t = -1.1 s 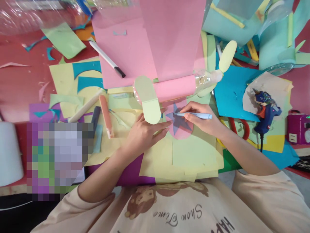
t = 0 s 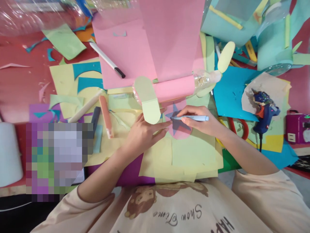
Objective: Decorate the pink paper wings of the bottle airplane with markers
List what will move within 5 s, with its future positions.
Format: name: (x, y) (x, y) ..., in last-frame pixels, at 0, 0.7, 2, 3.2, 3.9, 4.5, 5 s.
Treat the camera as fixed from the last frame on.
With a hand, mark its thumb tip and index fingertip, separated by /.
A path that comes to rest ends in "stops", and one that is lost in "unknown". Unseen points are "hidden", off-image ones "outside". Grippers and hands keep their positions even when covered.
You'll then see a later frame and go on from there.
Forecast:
light blue marker: (191, 118) (203, 115) (202, 105) (217, 112) (204, 106) (198, 117) (200, 113)
bottle airplane with pink paper wings: (174, 87) (174, 88) (167, 77) (162, 78) (163, 81) (165, 85) (167, 86)
left hand: (165, 127)/(171, 122) (165, 127)/(171, 123) (167, 132)/(176, 116) (129, 113)/(119, 93) (152, 118)/(155, 105) (166, 126)/(172, 112) (167, 127)/(170, 108)
right hand: (181, 120)/(178, 120) (197, 115)/(187, 110) (190, 113)/(187, 99) (244, 109)/(200, 95) (224, 95)/(187, 99) (212, 108)/(180, 115) (205, 104)/(190, 117)

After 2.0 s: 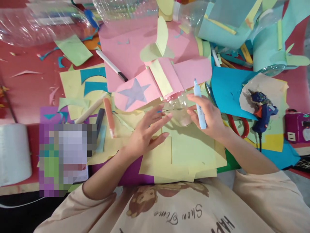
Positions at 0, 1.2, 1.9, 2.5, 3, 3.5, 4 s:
light blue marker: (199, 105) (212, 110) (201, 106) (196, 116) (198, 113) (197, 115) (200, 110)
bottle airplane with pink paper wings: (166, 79) (161, 80) (162, 83) (165, 87) (166, 88) (171, 88) (171, 89)
left hand: (166, 132)/(174, 115) (130, 114)/(122, 94) (152, 118)/(155, 106) (166, 126)/(171, 113) (167, 127)/(169, 109) (166, 127)/(170, 109) (167, 130)/(173, 119)
right hand: (188, 113)/(185, 99) (237, 106)/(196, 95) (219, 94)/(185, 99) (208, 107)/(179, 115) (201, 104)/(189, 117) (200, 107)/(181, 109) (203, 103)/(184, 106)

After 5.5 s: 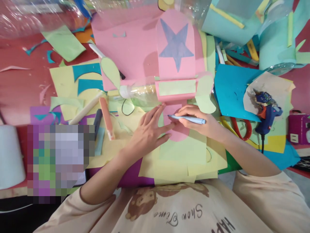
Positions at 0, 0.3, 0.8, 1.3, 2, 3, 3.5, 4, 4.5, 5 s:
light blue marker: (188, 118) (191, 118) (196, 117) (201, 117) (206, 116) (209, 111) (208, 113) (209, 114) (205, 121) (202, 126)
left hand: (168, 132)/(174, 125) (168, 132)/(175, 125) (168, 132)/(175, 124) (168, 132)/(175, 125) (168, 132)/(175, 125) (170, 134)/(176, 123) (170, 134)/(177, 123) (170, 133)/(176, 124) (168, 131)/(176, 124) (168, 130)/(175, 119)
right hand: (180, 121)/(176, 119) (184, 119)/(181, 121) (187, 116)/(191, 122) (192, 115)/(197, 122) (199, 110)/(200, 120) (194, 108)/(194, 109) (193, 112)/(194, 114) (193, 112)/(195, 115) (190, 118)/(194, 122) (188, 122)/(191, 127)

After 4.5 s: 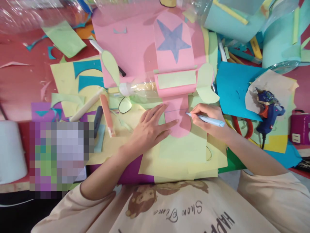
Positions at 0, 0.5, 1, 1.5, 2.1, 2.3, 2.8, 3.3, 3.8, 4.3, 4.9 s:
light blue marker: (206, 119) (203, 124) (197, 131) (195, 136) (190, 139) (190, 138) (195, 114) (194, 109) (193, 110) (193, 115) (194, 120)
left hand: (169, 129)/(176, 122) (169, 128)/(176, 117) (170, 129)/(175, 117) (170, 131)/(176, 117) (171, 132)/(176, 117) (171, 132)/(176, 117) (171, 133)/(176, 117) (171, 132)/(177, 117) (171, 133)/(176, 117) (172, 133)/(169, 108) (172, 133)/(170, 106)
right hand: (191, 117)/(195, 120) (189, 120)/(192, 125) (187, 129)/(188, 133) (182, 132)/(183, 136) (177, 138)/(178, 139) (176, 141)/(176, 139) (187, 117)/(180, 108) (188, 113)/(182, 103) (188, 113)/(181, 105) (187, 117)/(180, 112) (186, 120)/(181, 121)

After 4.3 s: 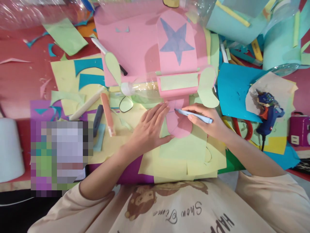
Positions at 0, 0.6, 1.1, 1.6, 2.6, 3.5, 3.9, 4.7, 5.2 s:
light blue marker: (194, 115) (195, 120) (193, 127) (192, 131) (202, 111) (197, 108) (199, 111) (204, 115) (203, 119)
left hand: (172, 133)/(170, 108) (172, 133)/(171, 106) (173, 133)/(171, 105) (172, 133)/(170, 105) (171, 130)/(169, 102) stops
right hand: (188, 117)/(180, 112) (187, 120)/(181, 121) (185, 128)/(181, 131) (184, 131)/(181, 135) (187, 112)/(183, 110) (186, 109)/(183, 106) (187, 113)/(187, 114) (191, 118)/(197, 122) (191, 123)/(201, 126)

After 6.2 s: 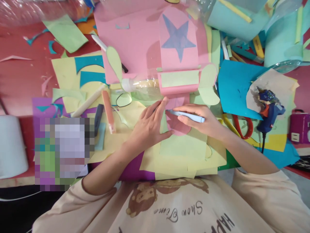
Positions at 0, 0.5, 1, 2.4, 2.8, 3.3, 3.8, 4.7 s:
light blue marker: (186, 116) (186, 117) (190, 118) (200, 120) (202, 119) stops
right hand: (178, 118)/(171, 112) (178, 120)/(171, 114) (181, 120)/(174, 117) (190, 121)/(193, 127) (192, 122)/(198, 127) (193, 122)/(200, 127) (193, 121)/(201, 127) (193, 120)/(199, 125)

